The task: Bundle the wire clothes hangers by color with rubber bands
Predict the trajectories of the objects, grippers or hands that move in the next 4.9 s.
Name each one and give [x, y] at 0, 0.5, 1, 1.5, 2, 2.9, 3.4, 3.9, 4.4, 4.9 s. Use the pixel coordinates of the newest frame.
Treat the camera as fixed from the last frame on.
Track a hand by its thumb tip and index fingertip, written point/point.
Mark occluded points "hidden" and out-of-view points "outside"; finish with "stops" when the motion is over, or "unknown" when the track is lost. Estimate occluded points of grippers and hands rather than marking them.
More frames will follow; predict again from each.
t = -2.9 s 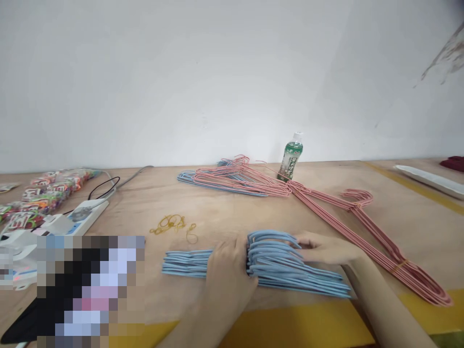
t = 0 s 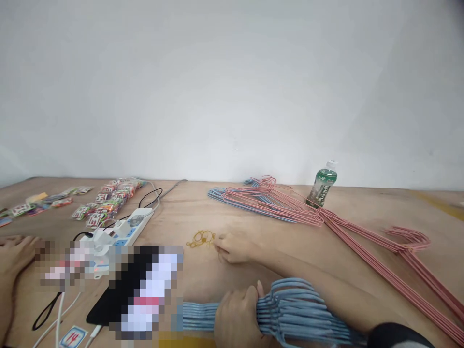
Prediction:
bunch of blue wire hangers: [268, 317] [266, 314] [265, 309] stops
yellow rubber band: [217, 246] [264, 245] [312, 277] [306, 249] [309, 254] [315, 251] [315, 251] [322, 255] [324, 258] [320, 256]
left hand: [253, 293]/[257, 304] [250, 306]/[256, 294] [249, 300]/[252, 295] [246, 305]/[251, 297] [247, 302]/[252, 300] [250, 299]/[250, 291] [248, 299]/[250, 290] [249, 300]/[250, 288] [247, 301]/[250, 295] [246, 299]/[250, 301]
right hand: [224, 253]/[219, 256] [260, 243]/[270, 246] [296, 256]/[302, 265] [296, 245]/[302, 254] [300, 245]/[311, 252] [309, 253]/[315, 265] [320, 249]/[323, 255] [324, 247]/[326, 252] [325, 243]/[314, 244] [322, 248]/[317, 244]

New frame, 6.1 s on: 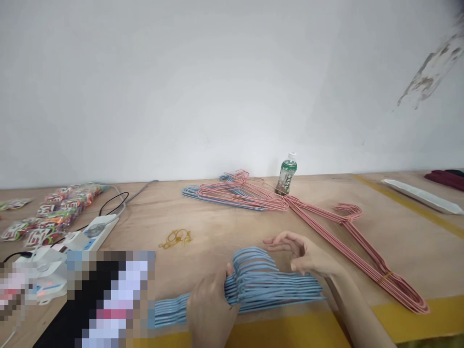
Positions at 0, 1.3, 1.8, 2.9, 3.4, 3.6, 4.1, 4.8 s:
yellow rubber band: [289, 251] [279, 293] [261, 305] hidden [285, 285] [273, 273] [268, 268] [265, 263]
left hand: [224, 288]/[226, 283] [226, 291]/[228, 278] [227, 285]/[228, 281] [230, 276]/[228, 276] [225, 283]/[226, 276] [225, 282]/[225, 278] [224, 281]/[225, 280] [223, 290]/[228, 274]
right hand: [288, 269]/[276, 246] outside/[252, 245] outside/[230, 251] unknown

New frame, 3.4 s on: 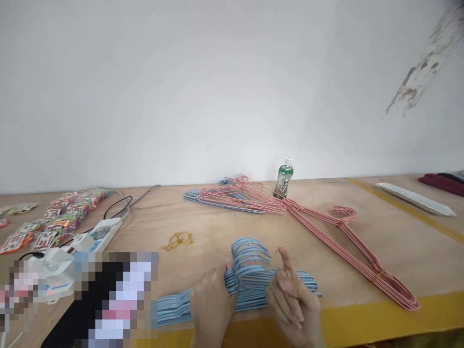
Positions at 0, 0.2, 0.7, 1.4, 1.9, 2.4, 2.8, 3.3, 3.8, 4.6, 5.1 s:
yellow rubber band: [280, 278] [269, 268] [265, 263] [262, 258] [257, 245] [252, 244] [251, 238] [252, 244] [263, 259] [268, 267] [269, 274]
left hand: [226, 281]/[226, 276] [226, 281]/[226, 277] [224, 279]/[225, 279] [223, 288]/[228, 273] [224, 289]/[227, 275] [226, 284]/[227, 273] [229, 282]/[226, 272] [225, 291]/[228, 275] [224, 297]/[229, 280] [227, 297]/[228, 281] [228, 292]/[228, 282]
right hand: [280, 279]/[277, 251] [276, 274]/[272, 254] [278, 247]/[264, 239] [261, 217]/[244, 234] [247, 200]/[238, 246] [227, 204]/[236, 238] [243, 200]/[248, 229] [239, 197]/[224, 213] [252, 236]/[241, 223] [290, 322]/[248, 235] [279, 326]/[250, 240]

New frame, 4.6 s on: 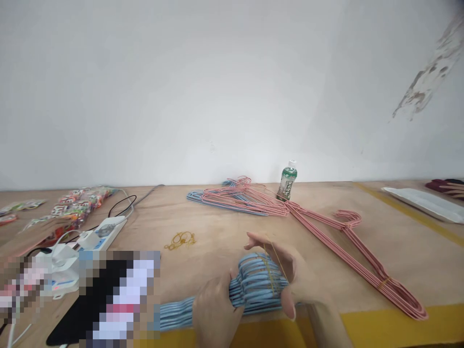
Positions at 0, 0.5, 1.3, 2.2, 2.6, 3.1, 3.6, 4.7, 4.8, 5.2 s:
bunch of blue wire hangers: [241, 293] [240, 292] [239, 293] [239, 293] [238, 291] [238, 288] [238, 286] [238, 282] [239, 282] [239, 287]
yellow rubber band: [273, 270] [273, 277] [272, 276] [269, 278] [264, 274] [258, 252] [257, 246] [253, 243] [256, 245] [262, 260]
left hand: [229, 298]/[231, 282] [230, 294]/[230, 283] [228, 293]/[230, 282] [229, 293]/[229, 280] [229, 285]/[229, 280] [230, 277]/[229, 279] [231, 273]/[230, 275] [231, 273]/[228, 266] [232, 275]/[230, 270] [228, 286]/[230, 277]
right hand: [295, 325]/[251, 236] [283, 329]/[254, 242] [275, 319]/[258, 234] [250, 286]/[242, 243] [258, 336]/[227, 248] [254, 302]/[246, 275] [251, 295]/[256, 264] [291, 283]/[286, 277] [288, 264]/[284, 248] [260, 249]/[250, 242]

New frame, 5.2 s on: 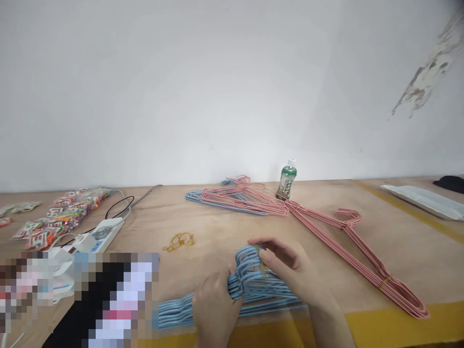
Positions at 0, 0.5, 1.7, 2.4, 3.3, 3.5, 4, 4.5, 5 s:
yellow rubber band: [262, 263] [265, 270] [265, 276] [269, 290] [272, 283] [270, 284] [270, 291] [271, 292] [271, 288]
left hand: [227, 288]/[230, 279] [227, 292]/[229, 281] [229, 291]/[229, 282] [230, 289]/[230, 282] [227, 297]/[230, 283] [227, 296]/[229, 283] [227, 295]/[230, 288] stops
right hand: [260, 252]/[249, 244] [270, 251]/[256, 256] [277, 271]/[270, 273] [270, 286]/[274, 295] [280, 271]/[283, 277] [282, 279]/[283, 282] [272, 276]/[265, 285] [276, 269]/[271, 289] [281, 270]/[280, 288]

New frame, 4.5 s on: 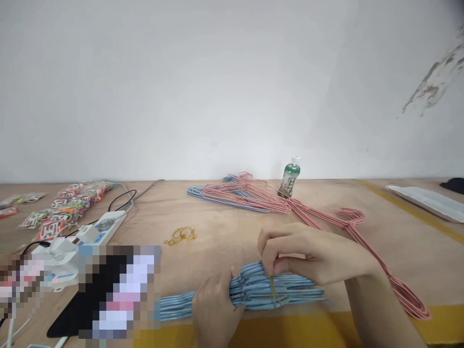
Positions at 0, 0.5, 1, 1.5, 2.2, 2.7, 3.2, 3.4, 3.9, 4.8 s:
yellow rubber band: [273, 288] [274, 284] [275, 273] [273, 276] [269, 274] [251, 258] [244, 263] [239, 272] [241, 260] [244, 276]
left hand: [227, 287]/[230, 284] [227, 289]/[231, 284] [230, 285]/[230, 276] [231, 288]/[231, 276] [231, 283]/[231, 278] [228, 275]/[230, 276] [229, 280]/[230, 276] [229, 279]/[229, 273] [230, 278]/[228, 273] [229, 283]/[231, 279]
right hand: [278, 265]/[274, 284] [283, 266]/[282, 284] [285, 257]/[287, 266] [283, 282]/[309, 298] [269, 300]/[258, 254] [244, 277]/[242, 224] [246, 282]/[239, 253] [235, 282]/[222, 266] [277, 293]/[269, 280] [248, 334]/[230, 243]

